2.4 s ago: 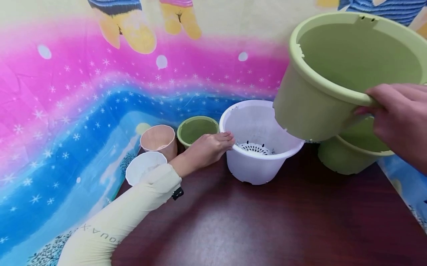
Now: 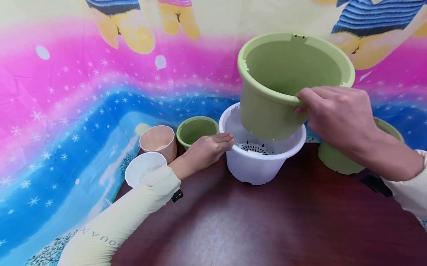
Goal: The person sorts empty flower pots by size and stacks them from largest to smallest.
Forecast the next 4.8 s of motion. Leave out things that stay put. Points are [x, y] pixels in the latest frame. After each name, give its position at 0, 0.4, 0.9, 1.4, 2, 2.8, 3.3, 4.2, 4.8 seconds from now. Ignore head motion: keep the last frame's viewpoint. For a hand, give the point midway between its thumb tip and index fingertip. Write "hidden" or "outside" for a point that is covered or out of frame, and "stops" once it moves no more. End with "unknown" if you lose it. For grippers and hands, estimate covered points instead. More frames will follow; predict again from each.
large green flower pot: [289, 84] [288, 87] [279, 92] [274, 98] [272, 105] [269, 113] [270, 116] [267, 119] [265, 122]
right hand: [304, 101] [301, 105] [293, 107] [288, 112] [286, 118] [283, 126] [281, 130] [276, 135] [275, 139]

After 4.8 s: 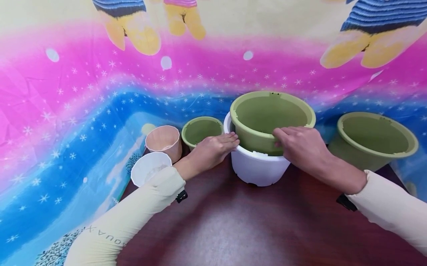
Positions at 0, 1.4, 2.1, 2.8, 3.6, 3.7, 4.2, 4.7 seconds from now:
right hand: [281, 140] [276, 142] [275, 145] [274, 143] [272, 145] stops

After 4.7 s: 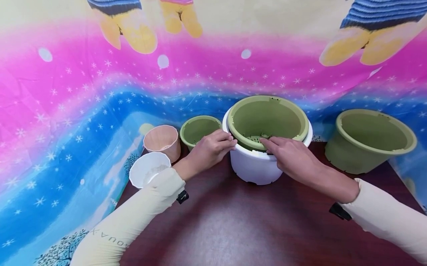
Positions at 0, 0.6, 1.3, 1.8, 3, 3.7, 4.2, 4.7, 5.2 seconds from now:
medium green flower pot: [369, 141] [369, 141] [369, 141] [369, 141] [369, 141] [368, 139] [373, 142] [380, 133] [384, 124]
right hand: [270, 145] [268, 146] [271, 150] [285, 141] [375, 155] [377, 155] [381, 153] [396, 142] [402, 136]

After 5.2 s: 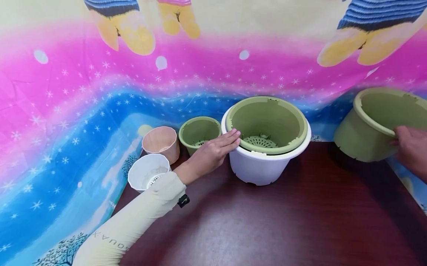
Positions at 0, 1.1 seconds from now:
medium green flower pot: [382, 124] [390, 114]
right hand: [401, 135] [414, 133]

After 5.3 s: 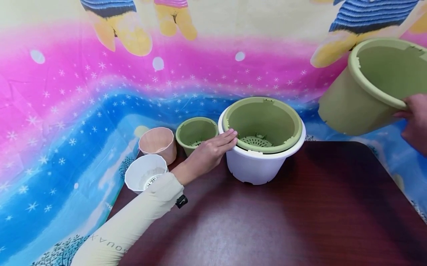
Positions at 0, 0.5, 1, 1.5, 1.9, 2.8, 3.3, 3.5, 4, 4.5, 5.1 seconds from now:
medium green flower pot: hidden [373, 87] [372, 87] [369, 85] [364, 85] [359, 84] [349, 84] [345, 84] [342, 83] [332, 82] [316, 83]

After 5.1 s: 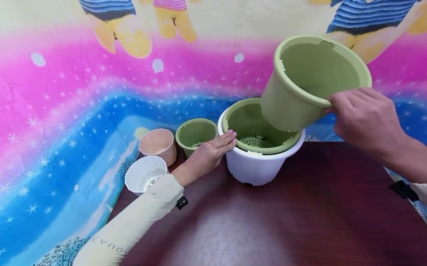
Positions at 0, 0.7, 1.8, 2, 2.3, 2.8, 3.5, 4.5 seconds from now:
medium green flower pot: [314, 84] [301, 85] [279, 96] [276, 98] [274, 103] [268, 111] [265, 115] [262, 122]
right hand: [337, 105] [322, 105] [298, 111] [296, 113] [293, 117] [282, 125] [278, 130] [275, 136]

